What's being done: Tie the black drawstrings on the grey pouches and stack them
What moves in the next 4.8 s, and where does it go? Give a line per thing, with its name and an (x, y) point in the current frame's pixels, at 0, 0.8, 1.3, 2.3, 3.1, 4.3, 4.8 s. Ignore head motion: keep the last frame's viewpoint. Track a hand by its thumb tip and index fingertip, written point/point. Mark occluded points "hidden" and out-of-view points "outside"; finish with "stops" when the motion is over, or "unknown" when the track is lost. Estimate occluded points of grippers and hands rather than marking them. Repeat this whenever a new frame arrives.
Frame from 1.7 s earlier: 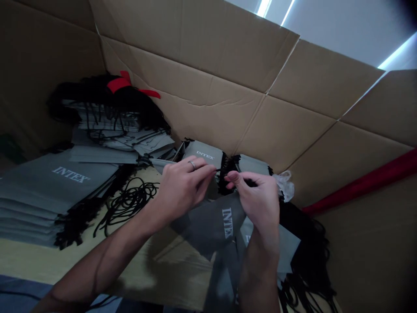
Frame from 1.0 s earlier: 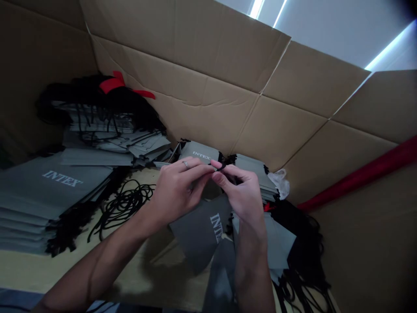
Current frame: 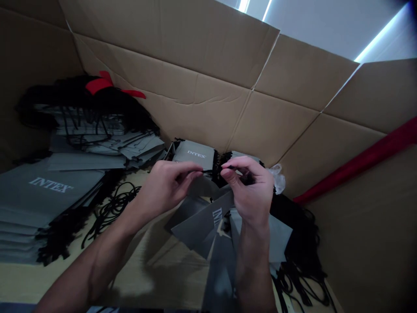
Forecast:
grey INTEX drawstring pouch: (202, 187) (208, 147) (215, 171) (195, 195) (193, 191) (192, 203) (191, 202)
grey INTEX drawstring pouch: (205, 224) (203, 232) (199, 229) (205, 219) (196, 221) (201, 226) (199, 228)
left hand: (201, 173)/(204, 175) (179, 179)/(191, 176) (179, 184)/(196, 186) (207, 184)/(199, 178) (204, 175)/(202, 172) (204, 176)/(204, 173) (204, 181)/(200, 171)
right hand: (218, 166)/(222, 171) (194, 193)/(186, 203) (194, 190)/(180, 195) (203, 176)/(200, 180) (204, 168)/(203, 168) (204, 177)/(202, 177) (203, 180)/(204, 175)

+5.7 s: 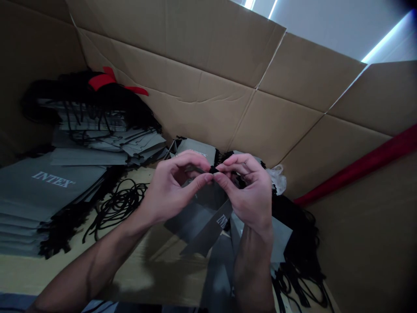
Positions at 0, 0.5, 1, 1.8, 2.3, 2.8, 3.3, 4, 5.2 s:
grey INTEX drawstring pouch: (203, 197) (206, 194) (202, 198) (200, 201) (200, 201) (207, 200) (203, 190) (195, 196) (199, 185)
grey INTEX drawstring pouch: (212, 230) (210, 228) (211, 226) (209, 236) (208, 232) (211, 233) (208, 226) (208, 227) (196, 235)
left hand: (217, 176)/(212, 171) (211, 172)/(208, 170) (214, 173)/(209, 172) (216, 176)/(205, 174) (214, 173)/(210, 170) (206, 168)/(203, 169) (210, 167)/(201, 167) (203, 160)/(193, 160) (193, 162)/(198, 163)
right hand: (213, 172)/(225, 165) (214, 173)/(216, 168) (213, 174)/(218, 169) (213, 178)/(208, 168) (213, 177)/(210, 169) (208, 179)/(207, 174) (207, 174)/(205, 172) (208, 174)/(206, 178) (229, 182)/(213, 188)

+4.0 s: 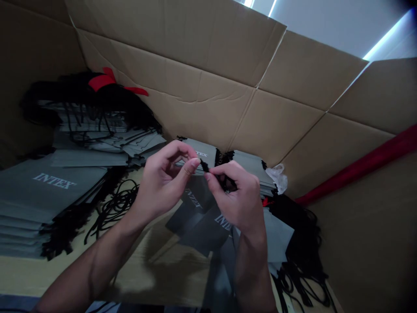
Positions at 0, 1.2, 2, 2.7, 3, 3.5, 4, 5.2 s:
grey INTEX drawstring pouch: (197, 197) (200, 186) (202, 217) (192, 190) (213, 173) (214, 181) (203, 187) (168, 165)
grey INTEX drawstring pouch: (210, 228) (198, 236) (218, 211) (202, 218) (213, 203) (224, 223) (218, 215) (210, 222)
left hand: (204, 161)/(194, 160) (194, 163)/(199, 164) (228, 228)/(224, 209) (216, 185)/(221, 195) (189, 172)/(203, 148) (205, 169)/(208, 168) (204, 175)/(210, 175) (207, 182)/(211, 189)
right hand: (209, 174)/(207, 179) (231, 182)/(214, 189) (287, 187)/(246, 164) (212, 171)/(208, 177) (274, 172)/(257, 181) (235, 188)/(235, 196) (224, 180)/(224, 186) (211, 185)/(216, 186)

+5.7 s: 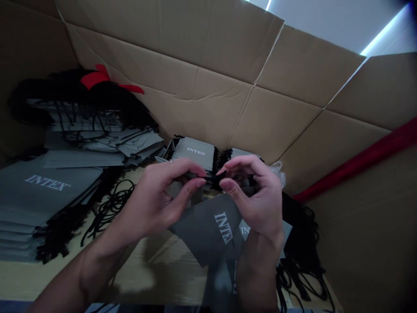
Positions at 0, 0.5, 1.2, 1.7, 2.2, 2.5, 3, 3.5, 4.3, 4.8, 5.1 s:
grey INTEX drawstring pouch: (164, 162) (162, 156) (174, 153) (176, 151) (170, 154) (174, 152) (192, 212) (171, 152) (201, 164) (194, 160) (185, 157)
grey INTEX drawstring pouch: (210, 229) (206, 238) (202, 239) (202, 229) (203, 227) (203, 228) (211, 243) (218, 252) (216, 261) (220, 253) (200, 241)
left hand: (204, 179)/(205, 181) (210, 183)/(217, 175) (205, 186)/(212, 184) (205, 185)/(212, 181) (202, 183)/(209, 182) (200, 187)/(204, 194) (205, 189)/(204, 195) (202, 186)/(209, 193) (209, 201)/(203, 219) (203, 190)/(194, 211) (203, 188)/(200, 204)
right hand: (212, 182)/(225, 171) (214, 176)/(216, 177) (210, 180)/(212, 183) (206, 184)/(213, 179) (215, 175)/(217, 178) (221, 175)/(223, 181) (200, 200)/(210, 182) (216, 179)/(217, 184) (199, 212)/(213, 199) (193, 215)/(205, 180) (192, 199)/(206, 186)

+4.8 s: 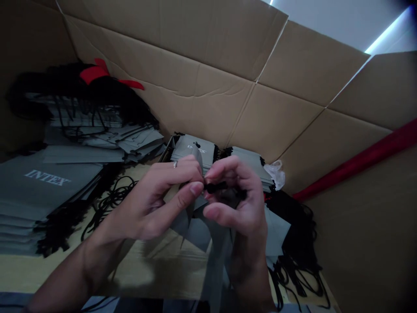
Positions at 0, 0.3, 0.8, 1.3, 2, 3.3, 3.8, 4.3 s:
grey INTEX drawstring pouch: (194, 156) (185, 153) (210, 168) (179, 175) (178, 151) (191, 150) (183, 146) (211, 164)
grey INTEX drawstring pouch: (218, 248) (199, 237) (204, 253) (246, 251) (215, 218) (208, 223) (207, 223) (211, 254)
left hand: (202, 187)/(193, 207) (202, 184)/(199, 200) (207, 195)/(205, 218) (199, 173)/(186, 188) (199, 177)/(193, 191) (200, 185)/(204, 198) (200, 184)/(205, 195) (206, 196)/(202, 218)
right hand: (193, 211)/(205, 176) (192, 195)/(206, 182) (205, 199)/(211, 191) (262, 175)/(245, 177) (221, 179)/(228, 185) (199, 189)/(209, 181) (197, 191)/(209, 180) (207, 191)/(209, 189)

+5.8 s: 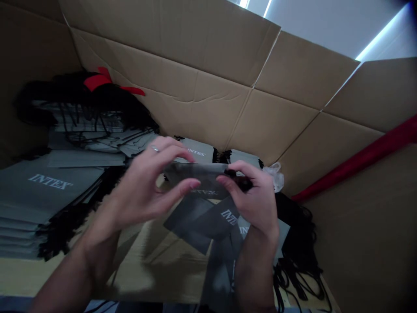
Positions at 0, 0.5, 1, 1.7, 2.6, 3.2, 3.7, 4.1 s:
grey INTEX drawstring pouch: (199, 181) (198, 210) (194, 213) (197, 208) (195, 217) (178, 243) (188, 217) (187, 220)
grey INTEX drawstring pouch: (220, 222) (219, 228) (217, 234) (216, 224) (216, 231) (219, 236) (233, 229) (220, 235)
left hand: (198, 180)/(193, 167) (211, 185)/(215, 178) (208, 186)/(210, 184) (206, 182)/(213, 180) (201, 192)/(209, 191) (197, 196)/(199, 194) (207, 182)/(209, 179) (208, 182)/(210, 181)
right hand: (216, 176)/(221, 177) (220, 175)/(224, 178) (218, 180)/(220, 176) (215, 184)/(214, 179) (213, 189)/(207, 190) (209, 193)/(207, 191) (220, 183)/(223, 169) (217, 181)/(221, 171)

